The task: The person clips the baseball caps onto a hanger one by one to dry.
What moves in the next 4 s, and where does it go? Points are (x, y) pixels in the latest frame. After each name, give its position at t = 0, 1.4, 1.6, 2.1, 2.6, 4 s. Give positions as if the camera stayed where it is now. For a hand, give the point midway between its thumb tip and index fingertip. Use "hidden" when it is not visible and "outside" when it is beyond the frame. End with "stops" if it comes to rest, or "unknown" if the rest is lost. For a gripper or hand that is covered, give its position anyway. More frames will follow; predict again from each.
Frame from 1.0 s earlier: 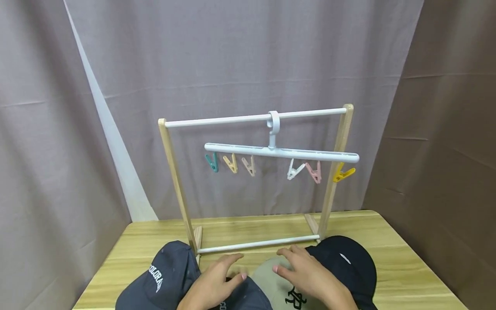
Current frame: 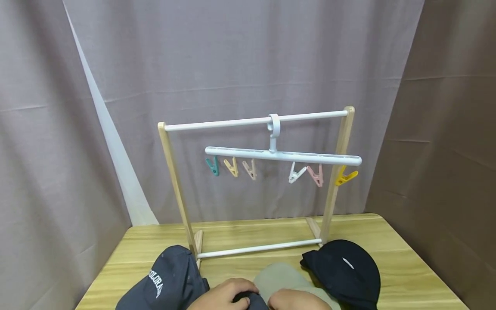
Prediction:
dark gray Colorado baseball cap: (252, 302) (260, 291) (260, 291) (261, 289) (261, 288) (261, 279)
left hand: (265, 292) (257, 271) (261, 267) (269, 261) (267, 260) (257, 165)
right hand: outside (274, 271) (273, 269) (269, 263) (266, 261) (267, 251)

